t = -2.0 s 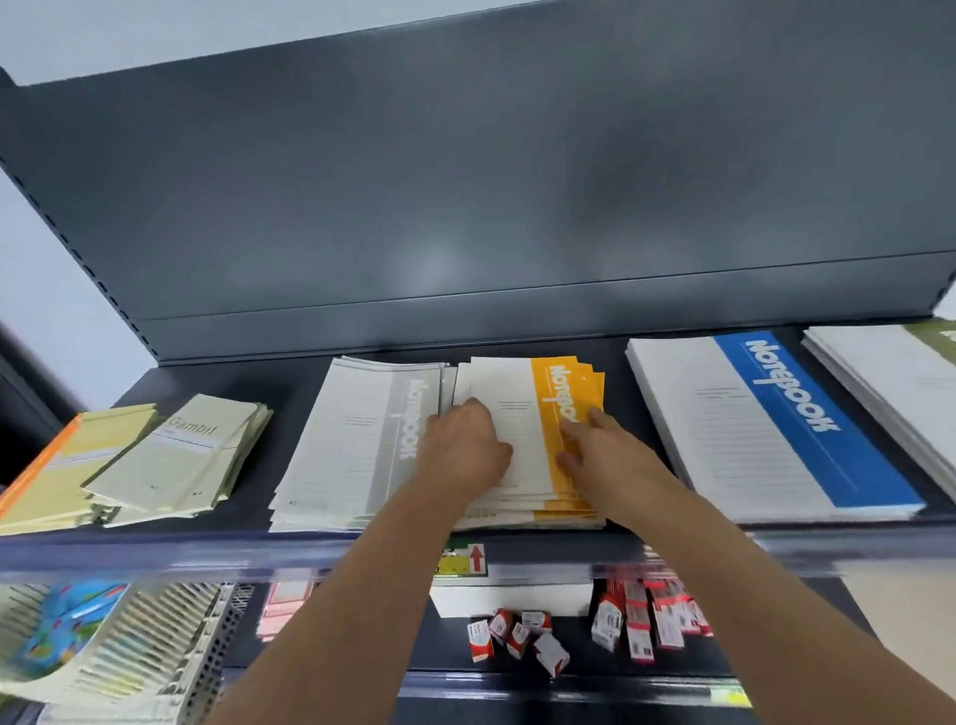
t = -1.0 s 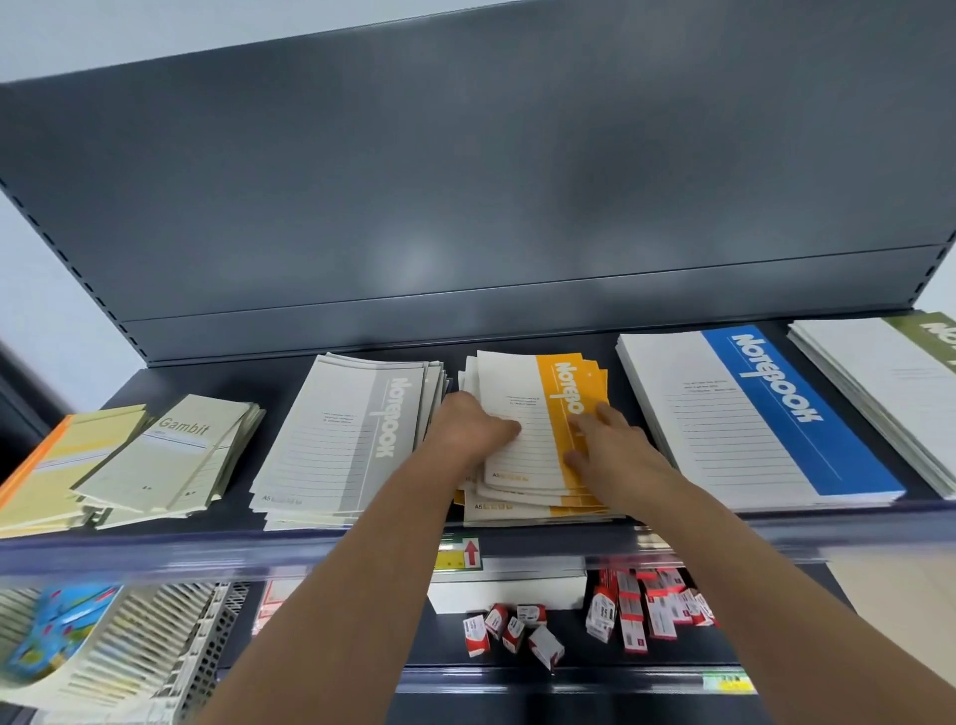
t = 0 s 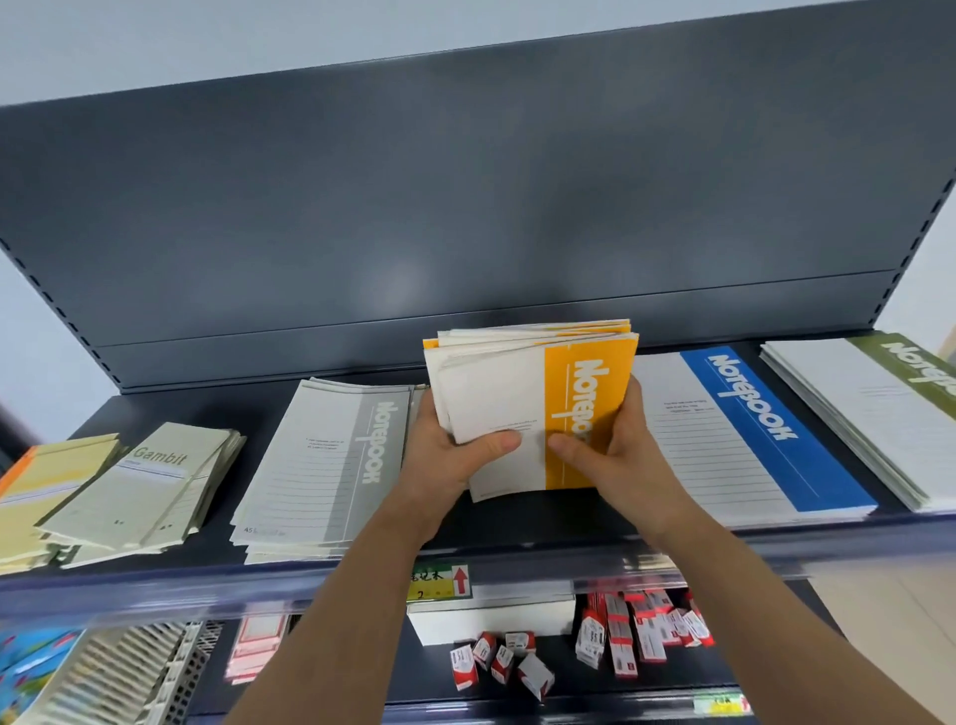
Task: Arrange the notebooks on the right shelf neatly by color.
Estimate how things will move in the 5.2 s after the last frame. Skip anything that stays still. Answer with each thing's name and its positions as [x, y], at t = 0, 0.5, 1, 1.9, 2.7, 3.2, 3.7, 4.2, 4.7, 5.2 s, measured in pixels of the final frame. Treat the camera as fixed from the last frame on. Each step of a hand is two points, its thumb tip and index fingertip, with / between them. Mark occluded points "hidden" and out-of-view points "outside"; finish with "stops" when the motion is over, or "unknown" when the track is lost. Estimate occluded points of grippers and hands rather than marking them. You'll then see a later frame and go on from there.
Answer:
stack of orange-and-white notebooks: [532, 408] [535, 404] [539, 408] [534, 452] [525, 455] [537, 457] stops
stack of grey-and-white notebooks: [329, 465] [329, 465] [329, 465] [329, 465] [329, 465] [312, 466] [296, 470] [304, 458] [267, 403] [230, 425]
left hand: [526, 436]/[484, 382] [510, 423]/[480, 384] [508, 432]/[484, 391] [508, 448]/[478, 441] [489, 444]/[476, 415] [271, 446]/[254, 432] [317, 456]/[303, 461] [326, 454]/[313, 448] [282, 452]/[279, 403] [276, 458]/[279, 404]
right hand: [546, 436]/[586, 365] [570, 412]/[584, 372] [573, 421]/[589, 383] [553, 431]/[570, 427] [549, 465]/[540, 433] [369, 458]/[369, 439] [350, 472]/[387, 434] [355, 475]/[410, 409] [343, 436]/[386, 376] [302, 453]/[352, 379]

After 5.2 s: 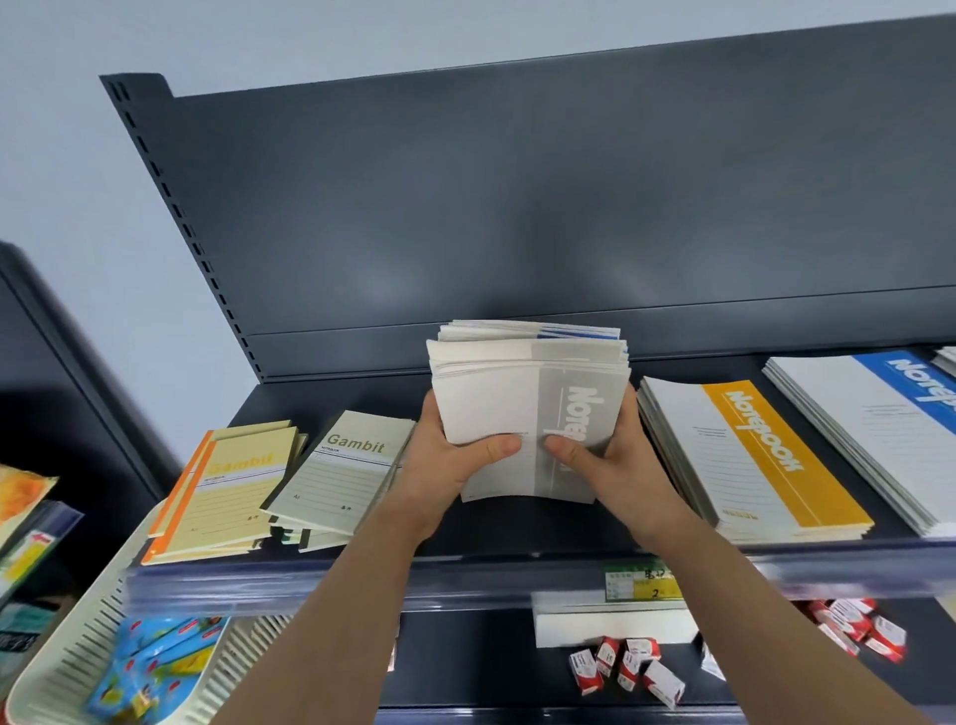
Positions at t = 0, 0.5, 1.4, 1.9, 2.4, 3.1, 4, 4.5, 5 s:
stack of grey-and-white notebooks: [530, 411] [544, 410] [544, 409] [543, 408] [546, 407] [555, 458] [563, 457] stops
stack of cream Gambit notepads: [342, 475] [342, 475] [342, 475] [342, 475] [342, 475] [342, 475] [342, 475] [359, 473] [379, 468]
left hand: [527, 447]/[486, 395] [533, 438]/[488, 381] [539, 419]/[491, 360] [526, 441]/[492, 402] [519, 429]/[499, 410] [539, 457]/[504, 457] [316, 452]/[304, 443] [349, 456]/[333, 455] [366, 452]/[349, 437]
right hand: [545, 444]/[583, 370] [553, 428]/[594, 355] [596, 313]/[592, 340] [573, 423]/[590, 384] [574, 385]/[590, 373] [574, 449]/[602, 412] [403, 437]/[399, 420] [371, 482]/[393, 444] [394, 493]/[407, 447]

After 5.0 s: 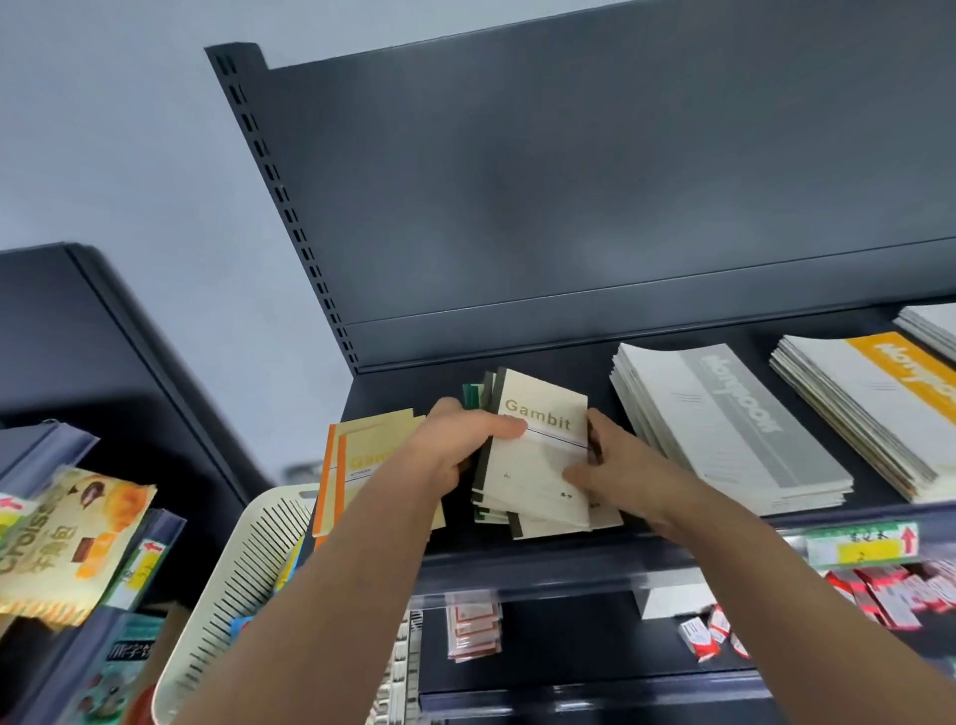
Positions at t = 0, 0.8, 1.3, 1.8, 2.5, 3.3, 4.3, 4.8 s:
stack of cream Gambit notepads: [538, 450] [529, 432] [531, 434] [534, 451] [541, 470] [538, 472] [527, 470] [527, 470]
stack of yellow Gambit notepads: [369, 466] [369, 466] [369, 466] [369, 466] [369, 466] [369, 466] [342, 486] [365, 440]
left hand: [532, 434]/[494, 420] [547, 486]/[506, 393] [515, 458]/[499, 398] [511, 432]/[498, 423] [522, 443]/[472, 414] [454, 440]/[460, 424] [328, 475]/[313, 481] [331, 452]/[321, 418]
right hand: [563, 474]/[559, 426] [535, 466]/[584, 350] [560, 445]/[570, 367] [556, 413]/[554, 413] [556, 429]/[572, 411] [558, 438]/[542, 417] [356, 500]/[382, 459] [383, 450]/[409, 419]

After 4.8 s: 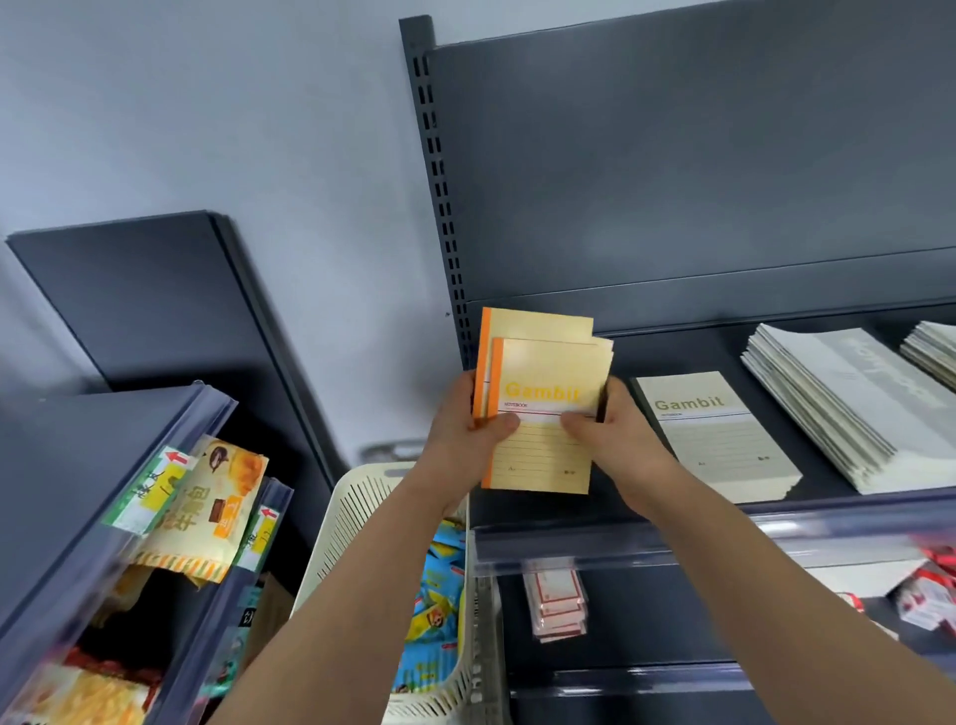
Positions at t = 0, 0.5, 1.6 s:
stack of yellow Gambit notepads: [541, 404] [555, 413] [545, 433]
left hand: [512, 414]/[502, 380] [547, 442]/[527, 381] [520, 422]/[505, 408]
right hand: [558, 414]/[573, 387] [555, 439]/[587, 359] [567, 410]/[568, 396]

